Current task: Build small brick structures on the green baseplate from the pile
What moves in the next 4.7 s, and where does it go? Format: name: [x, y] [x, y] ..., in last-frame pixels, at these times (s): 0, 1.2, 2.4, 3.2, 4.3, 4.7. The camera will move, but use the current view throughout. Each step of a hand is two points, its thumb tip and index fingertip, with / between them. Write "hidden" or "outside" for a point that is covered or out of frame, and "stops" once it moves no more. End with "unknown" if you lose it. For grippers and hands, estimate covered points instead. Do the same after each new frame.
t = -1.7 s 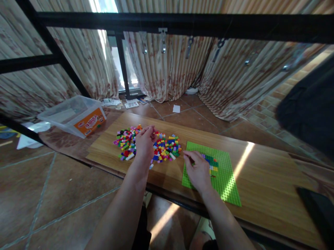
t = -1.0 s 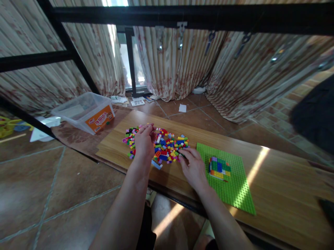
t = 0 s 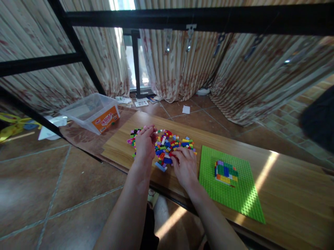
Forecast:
small lavender brick: hidden [199, 152] [235, 166] stops
left hand: [155, 128]/[154, 127] [199, 149]/[198, 152] [220, 161]/[220, 160] [221, 163]/[221, 163] [193, 141]/[194, 141] [181, 134]/[181, 133]
right hand: [173, 156]/[170, 155] [200, 156]/[198, 149] [236, 166]/[233, 164] [234, 164]/[232, 165] [230, 163]/[223, 160] [194, 167]/[188, 165]

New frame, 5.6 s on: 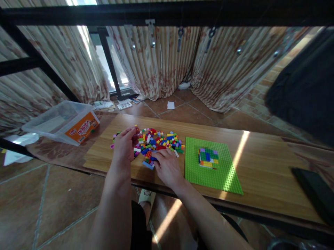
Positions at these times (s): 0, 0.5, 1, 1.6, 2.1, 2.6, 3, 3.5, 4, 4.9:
dark blue brick: [153, 158] [165, 152] [209, 156] [220, 161] [217, 161] [217, 162] [216, 162] [216, 162] [215, 161] hidden
left hand: [139, 130]/[137, 129] [152, 130]/[151, 131] [190, 149]/[191, 149] [200, 156]/[202, 154] [201, 157]/[203, 155] [201, 157]/[203, 156] [201, 157]/[202, 155] [201, 158]/[202, 156] [201, 158]/[202, 157] [188, 146]/[190, 146]
right hand: [154, 161]/[150, 157] [168, 155]/[163, 150] [211, 160]/[208, 153] [223, 163]/[221, 158] [214, 162]/[217, 158] [223, 157]/[221, 157] [217, 157]/[218, 157] [217, 157]/[216, 159] [216, 157]/[215, 159] [216, 153]/[212, 154]

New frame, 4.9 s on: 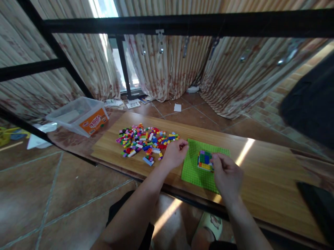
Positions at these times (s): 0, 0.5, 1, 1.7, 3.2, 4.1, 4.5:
long white brick: hidden hidden hidden hidden hidden [149, 137] [162, 137]
left hand: [187, 146]/[190, 147] [142, 144]/[143, 143] [150, 152]/[148, 150] [158, 151]/[159, 151] [148, 138]/[151, 137] [149, 139]/[152, 136] [163, 141]/[164, 136]
right hand: [214, 155]/[210, 156] [191, 160]/[188, 160] [189, 159]/[186, 160] [186, 161]/[183, 162] [183, 162]/[180, 163] [182, 163]/[179, 164] [179, 161]/[177, 157]

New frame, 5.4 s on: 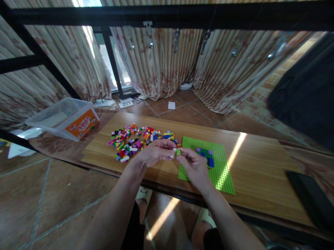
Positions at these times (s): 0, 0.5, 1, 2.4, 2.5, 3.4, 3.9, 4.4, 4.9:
lime green brick: [178, 152] [175, 155] [174, 162] [208, 155] [211, 153] [210, 155] stops
long white brick: [173, 153] [168, 148] [171, 150] [169, 159] [169, 159] [170, 156] [169, 157] [167, 154] [178, 153]
left hand: [177, 154]/[176, 149] [171, 147]/[171, 144] [173, 152]/[174, 150] [173, 154]/[174, 154] [173, 154]/[173, 154] [171, 160]/[174, 155] [170, 157]/[173, 153] [168, 155]/[170, 150] [181, 157]/[183, 148]
right hand: [178, 157]/[176, 153] [179, 153]/[173, 152] [176, 157]/[172, 163] [210, 155]/[207, 155] [213, 154]/[210, 153] [206, 157]/[212, 156] [212, 153]/[213, 157] [218, 150]/[217, 153] [208, 153]/[207, 153]

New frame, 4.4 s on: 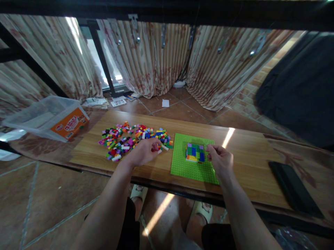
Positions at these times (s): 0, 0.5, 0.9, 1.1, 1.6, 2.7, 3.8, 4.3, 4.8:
long white brick: [159, 151] [169, 149] [183, 151] [186, 152] [191, 155] stops
left hand: [160, 152]/[162, 148] [172, 153]/[174, 144] [187, 156]/[187, 151] [188, 156]/[191, 151] [183, 153]/[186, 154] [188, 154]/[190, 156] [191, 154]/[190, 156] [175, 142]/[177, 146] [161, 148]/[166, 147]
right hand: [207, 145]/[207, 148] [198, 148]/[197, 148] [187, 154]/[185, 152] [190, 155]/[189, 153] [197, 157]/[193, 157] [197, 153]/[201, 146] [195, 153]/[200, 146] [204, 146]/[203, 146] [204, 146]/[203, 146]

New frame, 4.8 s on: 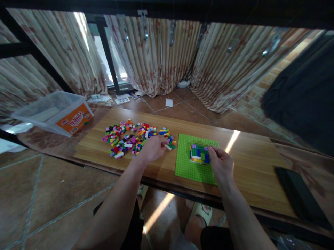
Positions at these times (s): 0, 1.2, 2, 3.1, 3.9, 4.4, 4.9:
long white brick: [168, 147] [197, 160] stops
left hand: [164, 147]/[168, 147] [198, 155]/[194, 163] [195, 158]/[192, 159] [194, 159]/[192, 156] [195, 156]/[192, 157] [194, 155]/[192, 157] [182, 142]/[183, 146]
right hand: [208, 147]/[207, 147] [201, 162]/[196, 160] [200, 160]/[197, 159] [198, 156]/[204, 150] [198, 155]/[203, 150] [198, 154]/[202, 149] [219, 146]/[215, 145]

